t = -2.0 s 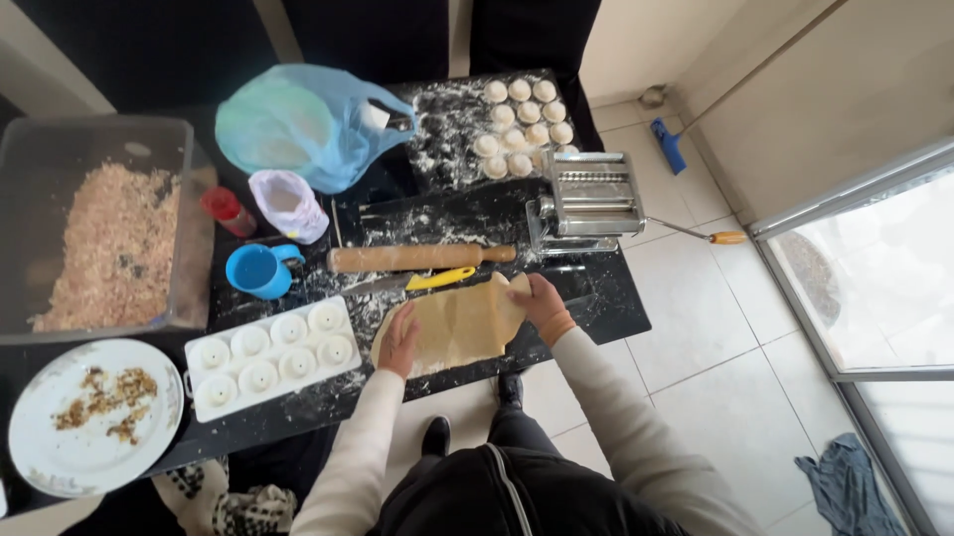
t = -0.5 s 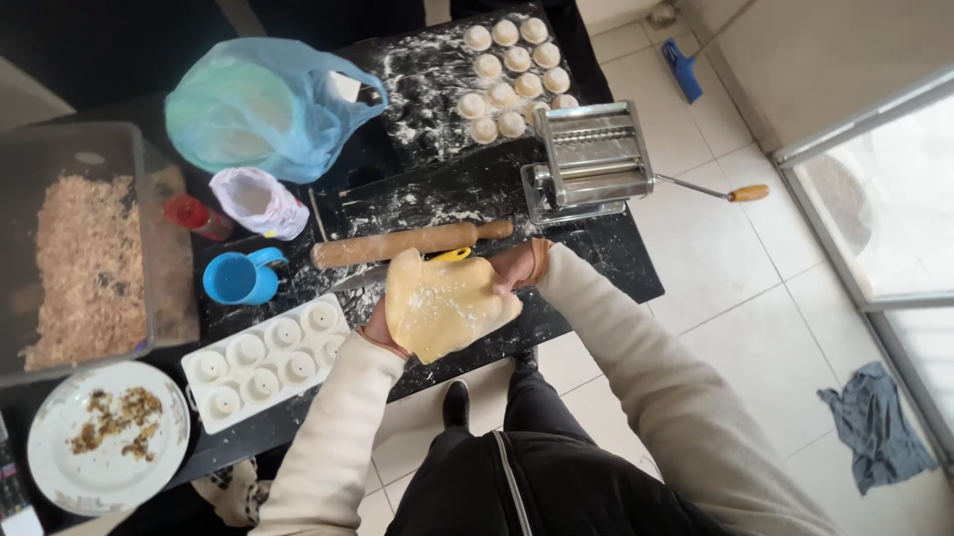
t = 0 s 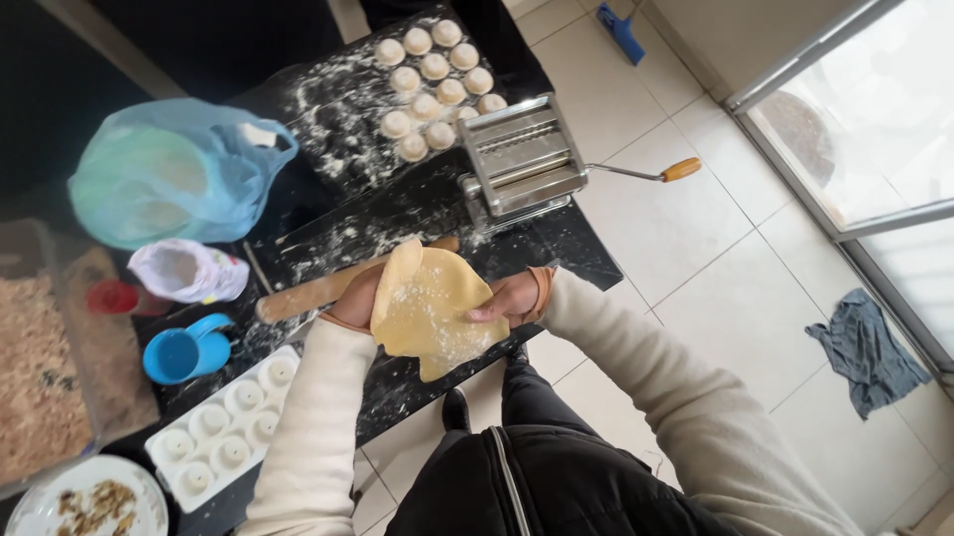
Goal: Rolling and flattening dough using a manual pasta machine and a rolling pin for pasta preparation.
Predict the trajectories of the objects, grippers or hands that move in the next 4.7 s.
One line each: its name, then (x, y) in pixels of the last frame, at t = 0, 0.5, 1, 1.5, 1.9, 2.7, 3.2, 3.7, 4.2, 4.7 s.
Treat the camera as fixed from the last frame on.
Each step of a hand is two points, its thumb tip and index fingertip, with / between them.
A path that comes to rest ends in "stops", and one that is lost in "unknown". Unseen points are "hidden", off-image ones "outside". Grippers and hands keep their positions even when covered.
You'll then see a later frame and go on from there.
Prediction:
yellow dough sheet: (434, 308) (523, 204) (531, 133) (511, 138) (518, 155) (538, 145) (543, 142) (548, 140) (525, 152) (515, 154)
pasta machine crank with orange handle: (654, 176) (654, 176) (654, 176) (654, 176) (654, 176) (653, 206) (662, 191) (641, 157) (589, 154) (593, 220)
left hand: (408, 248)/(449, 246) (499, 148)/(525, 152) (500, 104)/(520, 104) (489, 94)/(508, 92) (507, 98)/(519, 101) (497, 105)/(507, 103) (507, 99)/(517, 97) (509, 103)/(518, 95) (471, 117)/(483, 107) (464, 129)/(475, 124)
right hand: (472, 312)/(453, 318) (566, 184)/(529, 193) (546, 56)/(527, 82) (592, 130)/(537, 150) (555, 203)/(544, 201) (637, 229)/(647, 233) (636, 210)/(658, 208) (624, 158)/(637, 163) (584, 144)/(584, 146) (591, 243)/(597, 243)

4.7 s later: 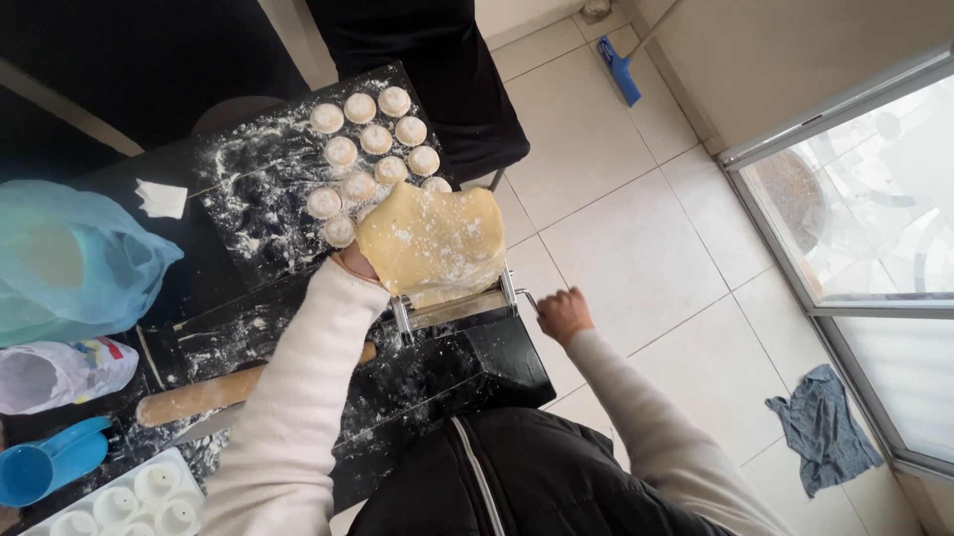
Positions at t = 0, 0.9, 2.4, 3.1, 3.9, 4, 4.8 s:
pasta machine crank with orange handle: (534, 304) (541, 243) (550, 258) (540, 330) (565, 292) (559, 274) (535, 302)
left hand: (370, 214)/(392, 203) (389, 205)/(416, 198) (399, 201)/(427, 200) (399, 206)/(428, 199) (408, 208)/(433, 207) (409, 209)/(434, 208) (400, 219)/(428, 216)
right hand: (540, 315)/(547, 315) (549, 211)/(553, 220) (565, 229)/(565, 244) (549, 342)/(554, 345) (589, 266)/(587, 291) (585, 243)/(580, 266) (541, 315)/(548, 316)

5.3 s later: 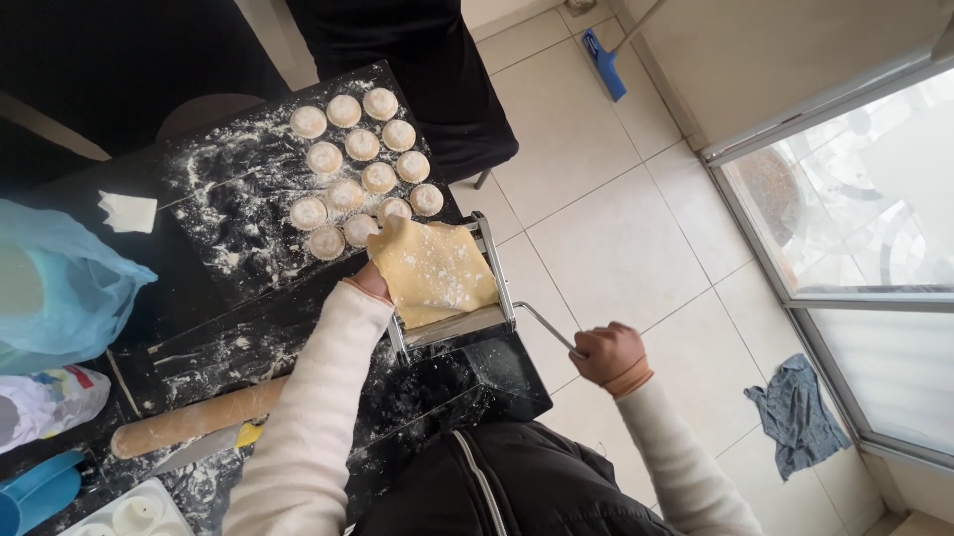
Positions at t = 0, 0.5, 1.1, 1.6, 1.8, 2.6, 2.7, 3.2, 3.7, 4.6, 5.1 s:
pasta machine crank with orange handle: (568, 344) (536, 250) (517, 299) (564, 345) (564, 316) (511, 260) (514, 279) (549, 338) (560, 309) (521, 317) (559, 329)
left hand: (400, 224)/(434, 226) (401, 237)/(429, 233) (381, 233)/(412, 230) (395, 244)/(421, 240) (392, 244)/(419, 238) (341, 214)/(410, 217) (342, 215)/(416, 224) (380, 228)/(420, 230) (382, 244)/(411, 238) (347, 210)/(401, 217) (387, 225)/(409, 223)
right hand: (579, 347)/(592, 357) (542, 217)/(545, 230) (523, 295)/(529, 300) (572, 352)/(584, 356) (581, 300)/(586, 319) (509, 251)/(513, 248) (513, 273)/(517, 271) (562, 354)/(569, 358) (575, 265)/(590, 307) (530, 328)/(537, 329) (567, 325)/(578, 336)

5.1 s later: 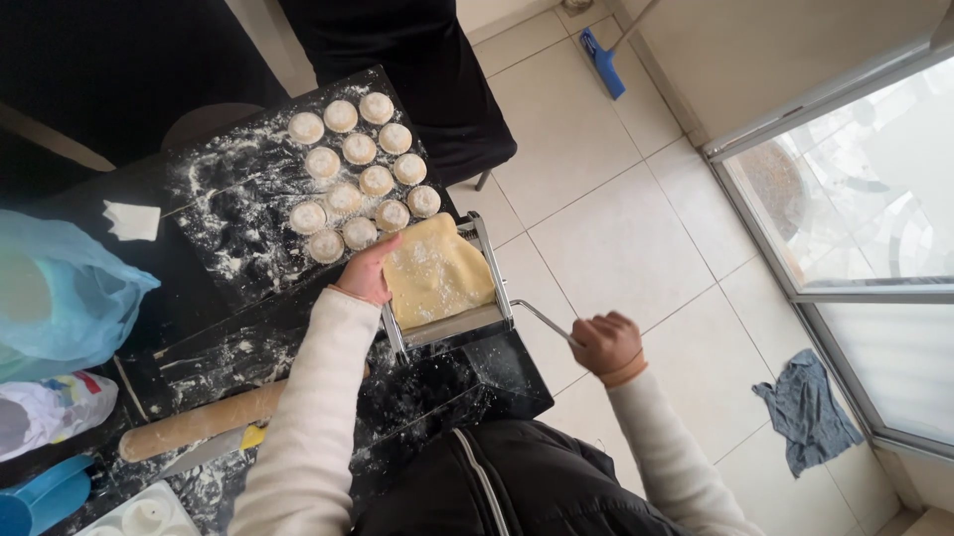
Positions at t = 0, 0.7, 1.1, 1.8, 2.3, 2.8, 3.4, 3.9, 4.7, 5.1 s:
yellow dough sheet: (438, 272) (431, 275) (435, 271) (437, 276) (438, 262) (439, 270) (446, 275) (438, 275) (422, 283) (420, 285)
pasta machine crank with orange handle: (565, 337) (511, 263) (537, 332) (538, 259) (510, 280) (535, 332) (538, 329) (531, 330) (545, 338) (520, 261)
left hand: (397, 233)/(418, 231) (379, 239)/(401, 238) (387, 239)/(398, 243) (399, 245)/(394, 255) (399, 232)/(394, 236) (405, 244)/(389, 231) (413, 252)/(403, 241) (404, 250)/(395, 238) (380, 257)/(375, 252) (392, 262)/(381, 254)
right hand: (573, 332)/(584, 344) (507, 249)/(512, 245) (547, 344)/(548, 339) (543, 208)/(553, 226) (516, 263)/(515, 255) (538, 347)/(545, 347) (538, 342)/(551, 336) (537, 346)/(543, 341) (563, 320)/(570, 336) (537, 238)/(545, 240)

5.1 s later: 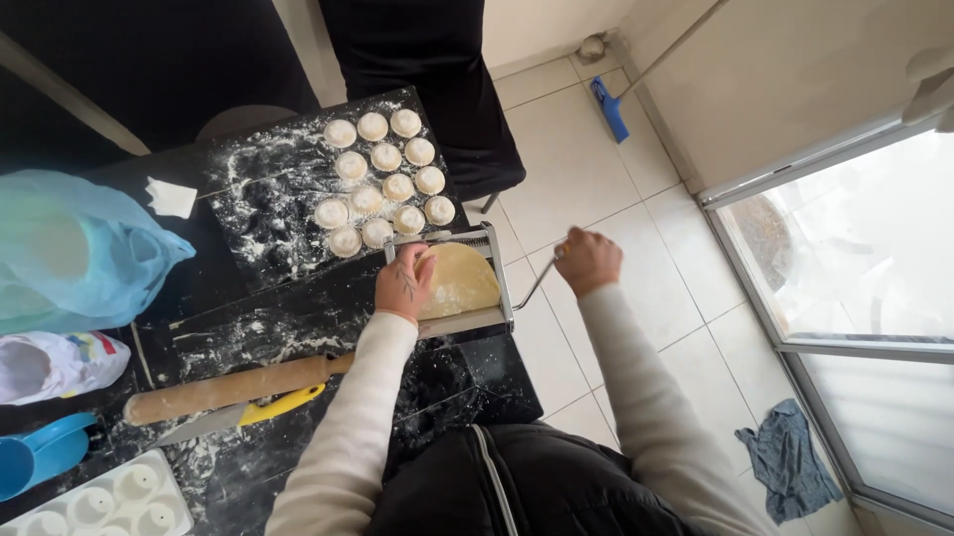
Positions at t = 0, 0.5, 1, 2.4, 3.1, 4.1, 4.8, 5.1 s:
pasta machine crank with orange handle: (547, 266) (516, 286) (549, 351) (529, 326) (557, 270) (526, 315) (558, 279) (540, 239)
left hand: (434, 257)/(424, 249) (421, 259)/(415, 248) (421, 256)/(416, 257) (439, 274)/(432, 261) (439, 279)/(437, 269) (433, 285)/(431, 275) (449, 298)/(448, 277) (446, 300)/(447, 281)
right hand: (564, 246)/(572, 248) (526, 278)/(525, 277) (563, 355)/(568, 356) (540, 335)/(547, 335) (573, 259)/(580, 264) (539, 324)/(541, 325) (575, 275)/(580, 279) (558, 223)/(561, 225)

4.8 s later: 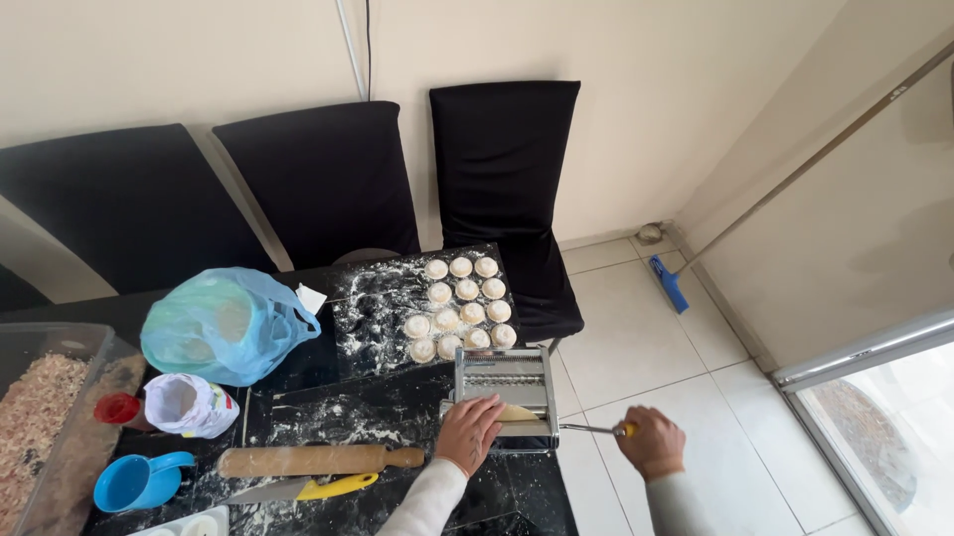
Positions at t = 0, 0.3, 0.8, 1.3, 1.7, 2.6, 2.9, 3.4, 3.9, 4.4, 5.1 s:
pasta machine crank with orange handle: (608, 430) (592, 388) (568, 418) (589, 479) (616, 475) (571, 428) (574, 449) (583, 463) stops
left hand: (500, 425)/(501, 404) (497, 426)/(500, 408) (498, 431)/(500, 411) (503, 427)/(496, 392) (508, 448)/(488, 395) (472, 475)/(445, 438) (487, 465)/(471, 439) (491, 482)/(474, 454) (494, 484)/(479, 455) (489, 484)/(478, 456) (486, 478)/(470, 461)
right hand: (622, 424)/(627, 428) (606, 372)/(610, 374) (570, 409)/(577, 402) (597, 492)/(604, 493) (624, 478)/(633, 476) (572, 430)/(577, 419) (577, 464)/(576, 448) (517, 466)/(526, 463) (495, 460)/(498, 457) (488, 465)/(486, 461) (490, 468)/(487, 466)

